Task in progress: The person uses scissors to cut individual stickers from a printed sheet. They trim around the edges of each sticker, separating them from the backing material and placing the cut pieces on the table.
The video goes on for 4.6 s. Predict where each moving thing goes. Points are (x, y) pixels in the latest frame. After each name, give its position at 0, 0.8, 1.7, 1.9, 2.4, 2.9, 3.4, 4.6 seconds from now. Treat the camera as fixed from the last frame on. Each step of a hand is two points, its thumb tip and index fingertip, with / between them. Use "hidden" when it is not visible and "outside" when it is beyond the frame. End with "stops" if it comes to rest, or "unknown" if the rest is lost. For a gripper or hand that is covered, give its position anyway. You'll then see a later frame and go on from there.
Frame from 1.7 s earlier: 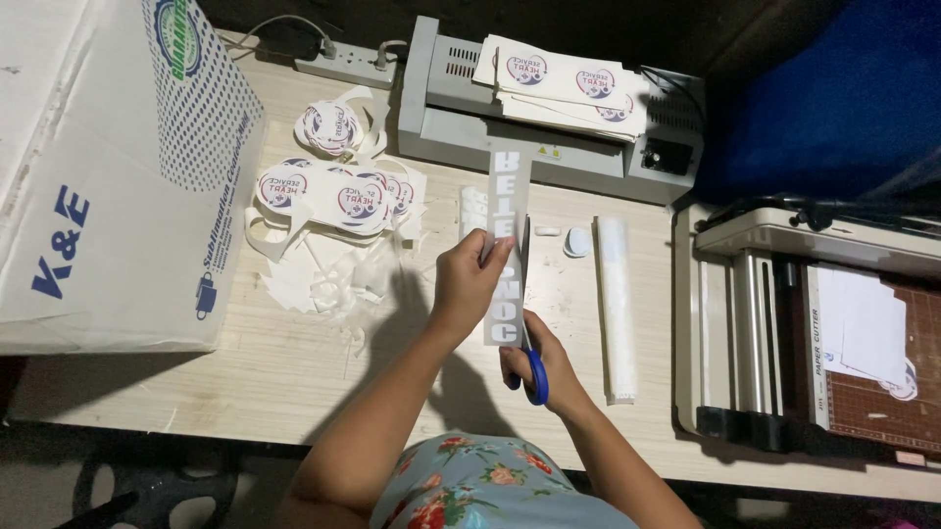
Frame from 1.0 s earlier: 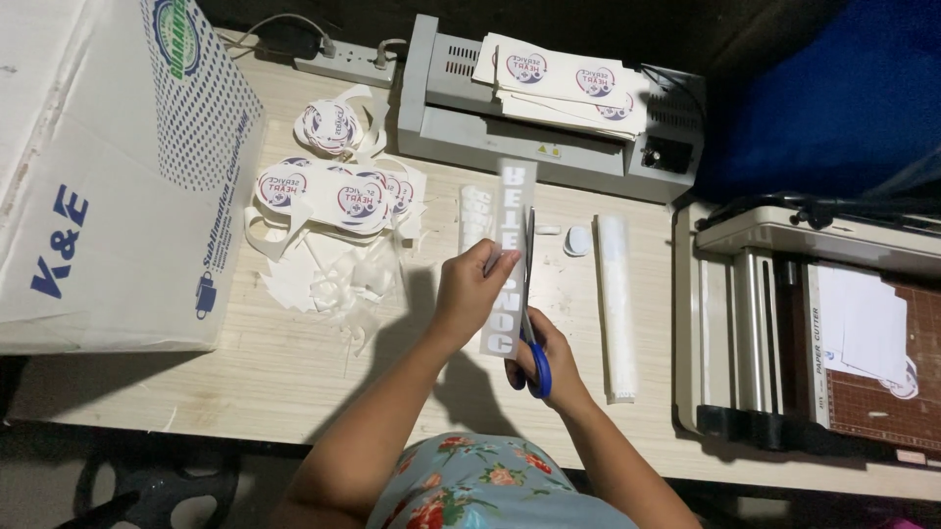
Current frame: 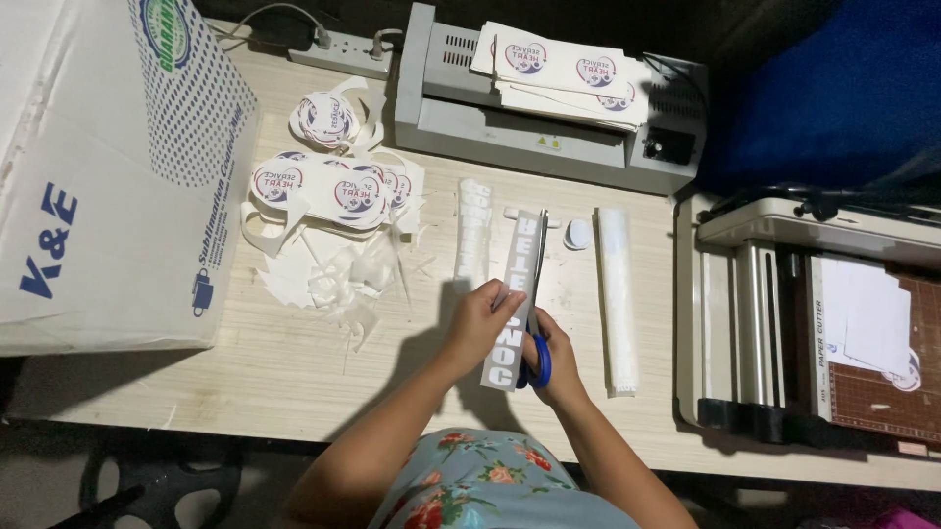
blue-handled scissors: (534, 312) (648, 293) (596, 224) (502, 227) (466, 293) (467, 279) (506, 229) (644, 279)
short translucent lettered sticker strip: (513, 300) (578, 302) (576, 182) (505, 215) (489, 218) (491, 202) (496, 202) (504, 217)
long translucent lettered sticker strip: (616, 301) (616, 301) (616, 301) (616, 301) (616, 301) (616, 301) (616, 301) (666, 245)
left hand: (521, 296)/(511, 312) (526, 292)/(524, 292) (426, 368)/(432, 341) (407, 362)/(401, 333) (433, 303)/(432, 293) (486, 244)/(483, 219) (491, 247)/(486, 230) (501, 251)/(495, 226)
right hand: (515, 330)/(514, 309) (610, 298)/(624, 284) (586, 215)/(615, 192) (513, 225)/(511, 209) (489, 290)/(475, 271) (484, 287)/(482, 258) (526, 257)/(525, 219) (622, 293)/(650, 281)

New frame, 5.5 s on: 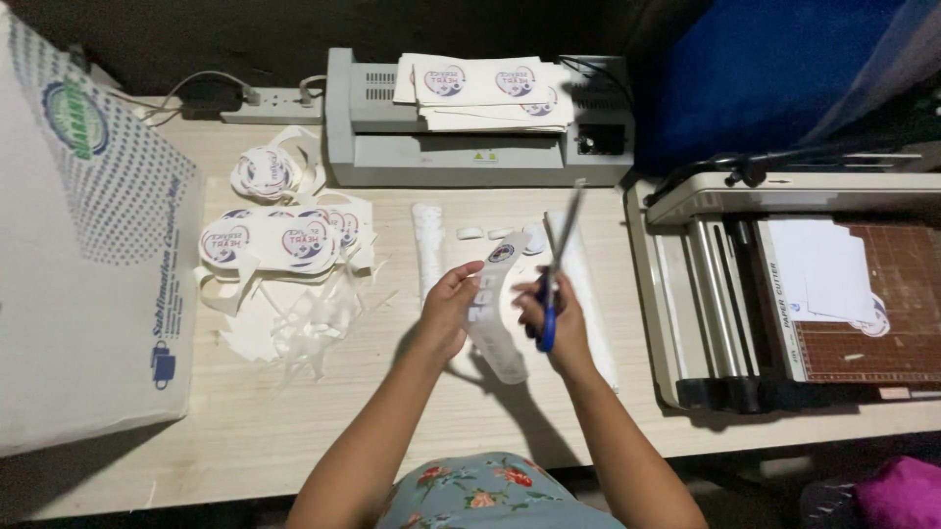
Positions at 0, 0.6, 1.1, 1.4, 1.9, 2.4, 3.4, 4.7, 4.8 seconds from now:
blue-handled scissors: (554, 272) (513, 243) (490, 257) (495, 287) (458, 343) (459, 341) (464, 346) (482, 343) (466, 370)
long translucent lettered sticker strip: (488, 306) (431, 352) (392, 348) (375, 327) (334, 314) (301, 313) (303, 326) (291, 345) (285, 347)
left hand: (477, 282)/(481, 267) (455, 316)/(464, 295) (441, 292)/(444, 291) (413, 280)/(415, 284) (411, 283)/(422, 284) (418, 282)/(416, 268) (433, 294)/(434, 287) (423, 293)/(422, 279) (421, 291)/(422, 277)
right hand: (522, 300)/(538, 267) (479, 280)/(494, 245) (468, 296)/(476, 259) (476, 330)/(481, 279) (459, 390)/(447, 349) (455, 387)/(446, 350) (453, 378)/(453, 356) (475, 390)/(472, 325) (467, 435)/(453, 352)

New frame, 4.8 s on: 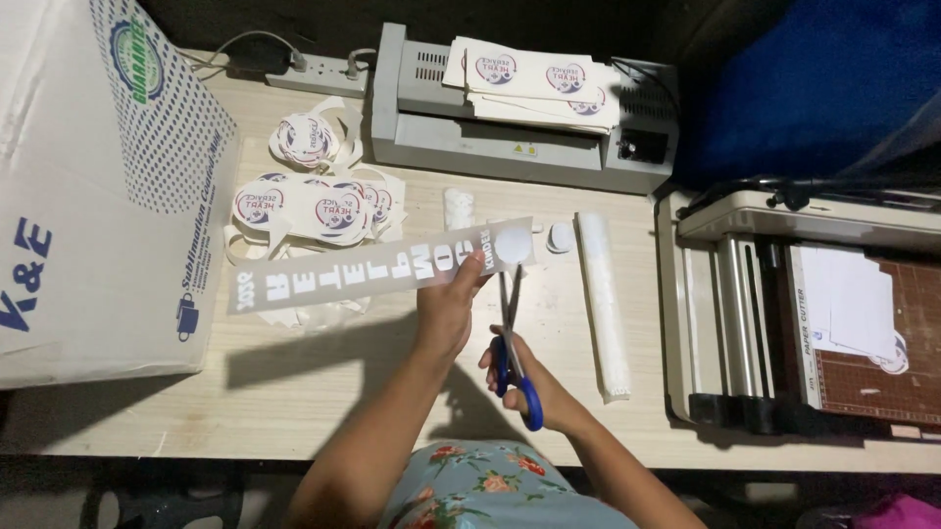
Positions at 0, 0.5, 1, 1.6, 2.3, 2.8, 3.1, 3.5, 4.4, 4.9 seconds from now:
blue-handled scissors: (509, 338) (506, 325) (502, 327) (497, 325) (559, 254) (579, 246) (558, 240) (535, 321) (527, 310) (527, 311)
long translucent lettered sticker strip: (379, 269) (376, 282) (369, 286) (380, 275) (417, 274) (420, 300) stops
round white sticker piece: hidden hidden (513, 250) (505, 270) (511, 262) (531, 271) (523, 285) (510, 249) (508, 256) (508, 256)
left hand: (475, 255)/(475, 243) (485, 259)/(486, 248) (478, 260)/(482, 254) (481, 269)/(482, 265) (487, 270)/(484, 267) (532, 326)/(536, 327) (532, 292)/(527, 287) (514, 248)/(513, 261) (511, 256)/(510, 274) (512, 256)/(512, 268)
right hand: (508, 397)/(493, 322) (513, 389)/(484, 325) (486, 379)/(482, 339) (485, 366)/(485, 337) (524, 270)/(538, 253) (556, 267)/(566, 237) (540, 290)/(539, 243) (537, 393)/(509, 309) (535, 396)/(499, 299) (531, 390)/(499, 313)

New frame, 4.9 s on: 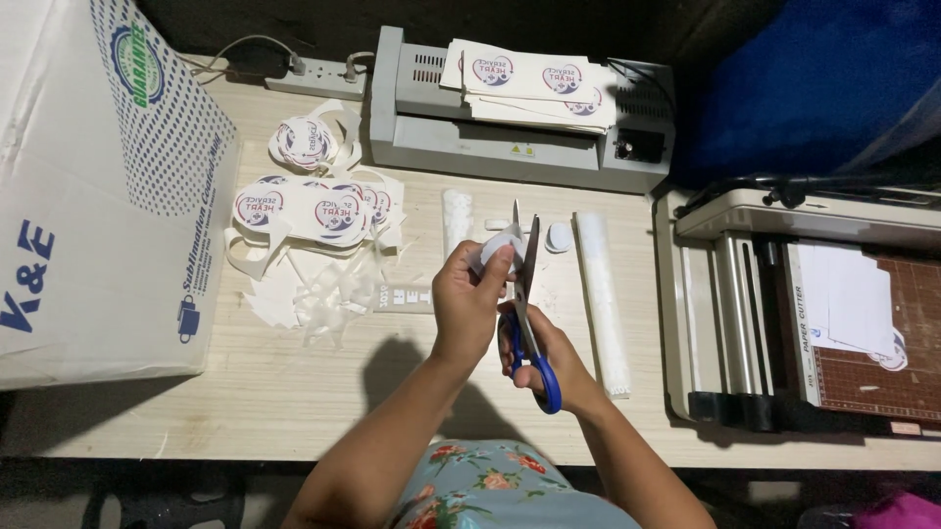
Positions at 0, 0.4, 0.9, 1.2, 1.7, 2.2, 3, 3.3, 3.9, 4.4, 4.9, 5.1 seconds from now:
blue-handled scissors: (522, 306) (520, 309) (522, 310) (525, 310) (532, 308) (538, 311) (544, 312) (551, 313) (550, 319) (559, 323) (546, 321) (534, 322)
round white sticker piece: (503, 253) (501, 255) (506, 263) (507, 261) (514, 264) (514, 266) (520, 272) (520, 276) (521, 281) (518, 287) (503, 270) (499, 264)
left hand: (507, 252)/(508, 264) (507, 254)/(507, 267) (509, 260)/(508, 282) (512, 260)/(512, 272) (520, 261)/(519, 272) (520, 264)/(520, 268) (527, 272)/(521, 282) (527, 275)/(524, 283) (530, 282)/(525, 290) (528, 291)/(524, 299) (519, 276)/(512, 275) (517, 273)/(516, 272)
right hand: (525, 381)/(496, 310) (522, 380)/(492, 311) (527, 385)/(496, 308) (527, 383)/(498, 308) (537, 386)/(502, 307) (542, 385)/(514, 311) (553, 394)/(519, 316) (562, 394)/(528, 319) (567, 398)/(526, 328) (574, 400)/(543, 329) (551, 392)/(531, 332) (533, 390)/(516, 332)

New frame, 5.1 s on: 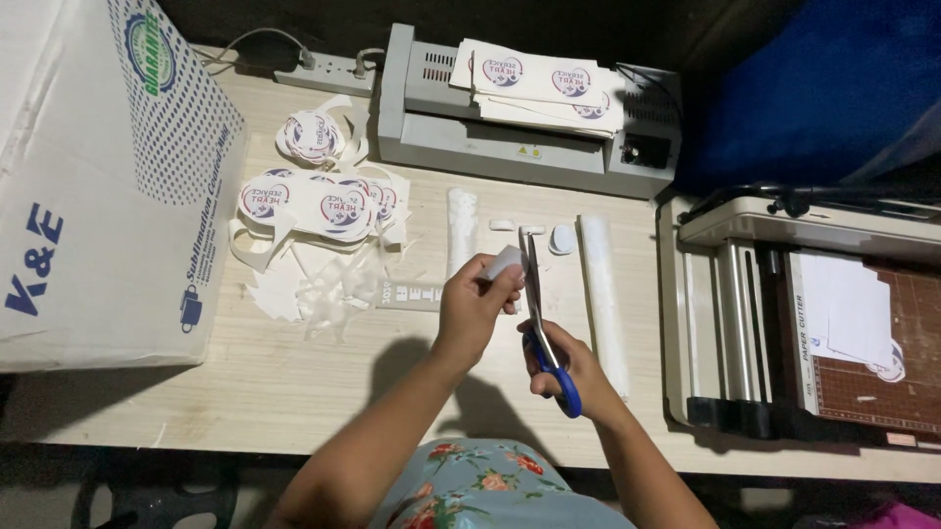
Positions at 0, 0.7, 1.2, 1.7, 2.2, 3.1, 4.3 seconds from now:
blue-handled scissors: (537, 323) (548, 317) (543, 319) (551, 314) stops
round white sticker piece: (504, 264) (521, 262) (522, 270) (523, 261) (528, 269) (527, 277) (522, 287)
left hand: (522, 273)/(521, 273) (531, 274)/(537, 277) (535, 280)/(537, 285) (531, 274)/(536, 275) (534, 281)/(536, 288) (536, 290)/(538, 293) (531, 297)/(516, 308)
right hand: (535, 389)/(518, 333) (556, 397)/(522, 323) (558, 397)/(515, 321) (555, 389)/(529, 317) (568, 391)/(531, 319) (571, 399)/(528, 325) (581, 394)/(532, 334)

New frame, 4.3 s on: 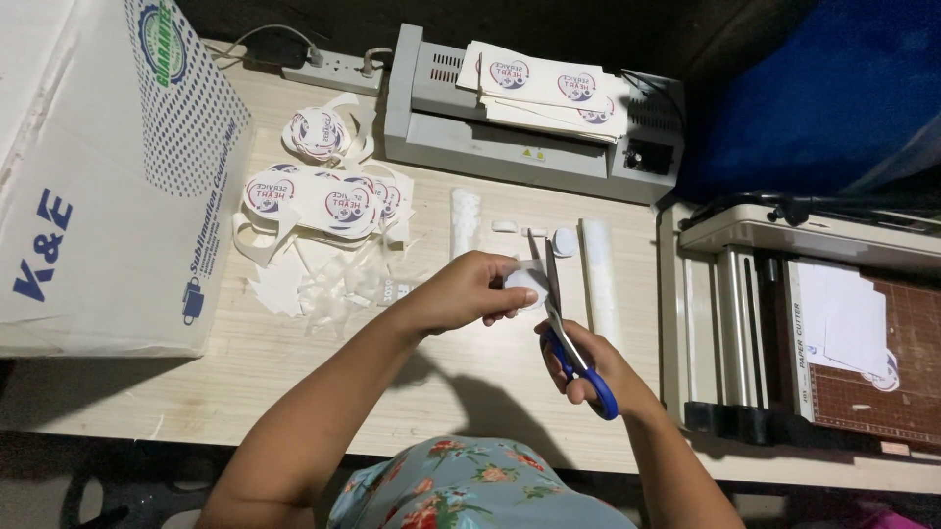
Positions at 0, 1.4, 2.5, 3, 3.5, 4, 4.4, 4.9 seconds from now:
blue-handled scissors: (556, 320) (525, 328) (536, 327) (541, 324) (542, 329) (543, 329) (546, 330) (551, 331)
round white sticker piece: (526, 287) (499, 268) (515, 279) (517, 284) (515, 291) (518, 296) stops
left hand: (535, 297)/(520, 308) (511, 276)/(514, 289) (525, 291)/(527, 300) (524, 289)/(526, 303) (523, 291)/(515, 312) (525, 299)/(514, 320) (531, 301)/(520, 321) (529, 304)/(527, 317)
right hand: (583, 394)/(534, 335) (544, 395)/(500, 327) (548, 403)/(509, 325) (550, 402)/(520, 328) (559, 412)/(518, 337) (565, 412)/(520, 336) (563, 412)/(519, 339) (565, 411)/(530, 338)

